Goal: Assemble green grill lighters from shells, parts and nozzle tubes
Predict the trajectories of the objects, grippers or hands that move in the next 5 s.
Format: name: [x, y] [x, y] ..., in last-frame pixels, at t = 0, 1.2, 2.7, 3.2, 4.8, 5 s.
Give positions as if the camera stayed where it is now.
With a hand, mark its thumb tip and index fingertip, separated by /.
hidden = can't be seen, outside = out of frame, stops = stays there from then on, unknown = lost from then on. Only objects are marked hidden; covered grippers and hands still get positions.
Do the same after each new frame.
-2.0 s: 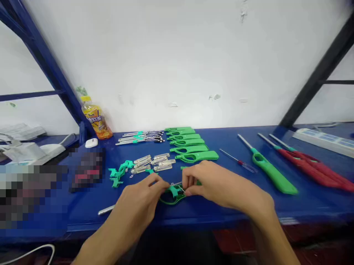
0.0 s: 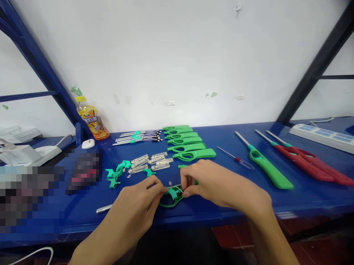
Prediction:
metal nozzle tube with teal collar: [106, 208] [107, 209] [136, 196] [138, 200] [147, 200] [147, 200]
left hand: [158, 190]/[169, 196] [169, 196]/[167, 199] [144, 193]/[146, 197] [141, 201]/[143, 202] [134, 201]/[149, 204] [130, 201]/[151, 200]
right hand: [186, 194]/[187, 195] [190, 188]/[187, 196] [185, 188]/[184, 194] stops

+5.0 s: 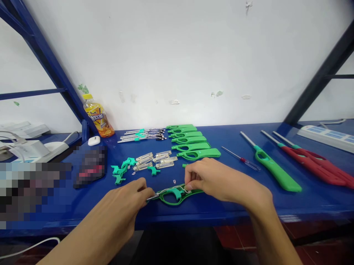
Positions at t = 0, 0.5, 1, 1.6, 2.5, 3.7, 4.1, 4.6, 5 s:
metal nozzle tube with teal collar: [151, 197] [151, 198] [152, 196] [155, 191] [161, 190] [141, 194] stops
left hand: [135, 198]/[154, 198] [134, 199]/[157, 200] [150, 190]/[144, 202] [138, 192]/[160, 191] [139, 194]/[165, 192] [146, 171]/[152, 169] [145, 173]/[148, 176] [138, 169]/[143, 170] [130, 171]/[132, 174]
right hand: [188, 187]/[190, 192] [188, 187]/[190, 192] [188, 187]/[190, 192] [191, 185]/[193, 190] [188, 181]/[191, 186] [184, 166]/[183, 171] [188, 163]/[186, 168] [172, 168]/[164, 165] [174, 170]/[171, 168]

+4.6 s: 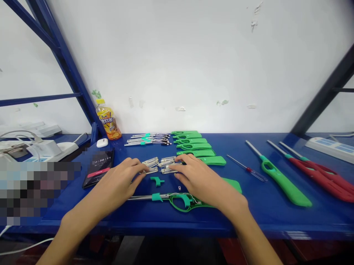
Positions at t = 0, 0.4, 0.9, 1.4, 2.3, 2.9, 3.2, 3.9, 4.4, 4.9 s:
clear gas canister: [169, 170] [174, 176] [174, 177] [174, 176] [175, 174] [172, 164] [170, 164] [170, 163] [171, 166] [172, 167]
small metal valve lever: hidden hidden hidden [138, 181] [145, 176] [151, 171] [151, 169] [147, 169] hidden hidden
left hand: [145, 173]/[149, 174] [137, 174]/[138, 177] [135, 174]/[136, 179] [133, 178]/[134, 184] [137, 180]/[137, 188] [151, 170]/[149, 177] [152, 165]/[149, 171] [149, 167]/[150, 172] [154, 172]/[158, 175] [150, 173]/[153, 177]
right hand: [177, 174]/[170, 171] [179, 176]/[176, 174] [180, 177]/[179, 179] [181, 175]/[182, 180] [180, 173]/[180, 178] [182, 168]/[175, 168] [177, 168]/[175, 169] [176, 166]/[175, 164] [174, 169]/[174, 167] [174, 170]/[174, 167]

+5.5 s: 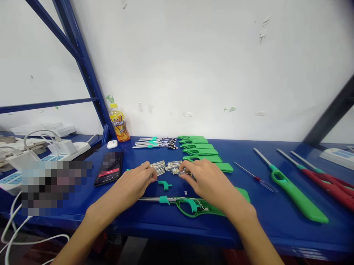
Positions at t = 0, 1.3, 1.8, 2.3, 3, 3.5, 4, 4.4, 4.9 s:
clear gas canister: [179, 172] [164, 183] [168, 176] [167, 176] [168, 175] [168, 175] [168, 176] stops
small metal valve lever: hidden [153, 167] [156, 169] [155, 168] [156, 169] [156, 172] [158, 177] hidden hidden
left hand: [152, 177]/[154, 181] [157, 161]/[153, 171] [161, 166]/[157, 175] [160, 163]/[155, 173] [160, 163]/[154, 175] [160, 166]/[154, 181] [160, 172]/[155, 183] [164, 171]/[155, 186] [164, 171]/[155, 187]
right hand: [182, 175]/[181, 173] [162, 187]/[160, 185] [163, 180]/[163, 178] [164, 179]/[164, 176] [164, 179]/[163, 176] [167, 178]/[163, 177] [168, 176]/[164, 177] [173, 174]/[167, 178] [175, 175]/[170, 184]

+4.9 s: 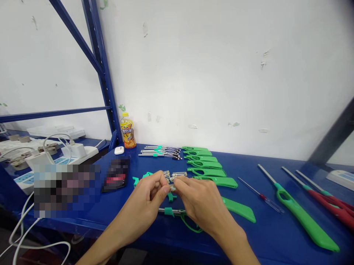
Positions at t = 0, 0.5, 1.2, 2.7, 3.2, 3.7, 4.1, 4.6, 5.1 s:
open green lighter shell with teal trigger: [190, 223] [190, 223] [203, 221] stops
metal nozzle tube with teal collar: [162, 211] [162, 211] [138, 204] [144, 207] stops
clear gas canister: [174, 188] [236, 167] [206, 198] [215, 183] [212, 199] [211, 201] [210, 202] [206, 201] [203, 201]
left hand: [173, 181]/[163, 196] [177, 185]/[172, 201] [174, 207]/[180, 215] [188, 200]/[193, 202] [191, 202]/[197, 204] [191, 202]/[197, 204] [191, 202]/[199, 205] stops
right hand: [181, 186]/[176, 194] [224, 174]/[223, 179] [211, 213]/[210, 212] [212, 190]/[211, 192] [205, 202]/[200, 205] [203, 203]/[198, 207] [203, 204]/[197, 201] [203, 198]/[200, 207] [201, 195]/[215, 217]

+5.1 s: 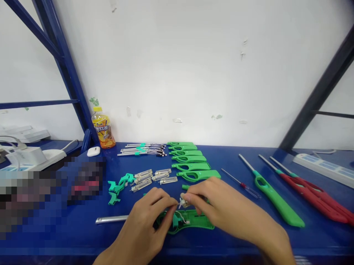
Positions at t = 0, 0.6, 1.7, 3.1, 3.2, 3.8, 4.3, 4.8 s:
metal nozzle tube with teal collar: [117, 219] [117, 219] [117, 219] [117, 219] [117, 219] [117, 219] [104, 221] [102, 224]
clear gas canister: [185, 201] [184, 202] [189, 195] [192, 200] [193, 202] [190, 204] [189, 210] [189, 209]
left hand: [172, 205]/[182, 207] [171, 206]/[182, 208] [170, 200]/[175, 205] [172, 203]/[179, 207] [173, 204]/[181, 207] [168, 203]/[181, 203] [157, 209]/[166, 214] [156, 207]/[161, 216]
right hand: [183, 195]/[197, 216] [182, 195]/[187, 214] [183, 198]/[180, 202] [182, 207]/[185, 209] [183, 205]/[188, 210] [185, 201]/[193, 210] [186, 209]/[194, 215] [188, 208]/[195, 212]

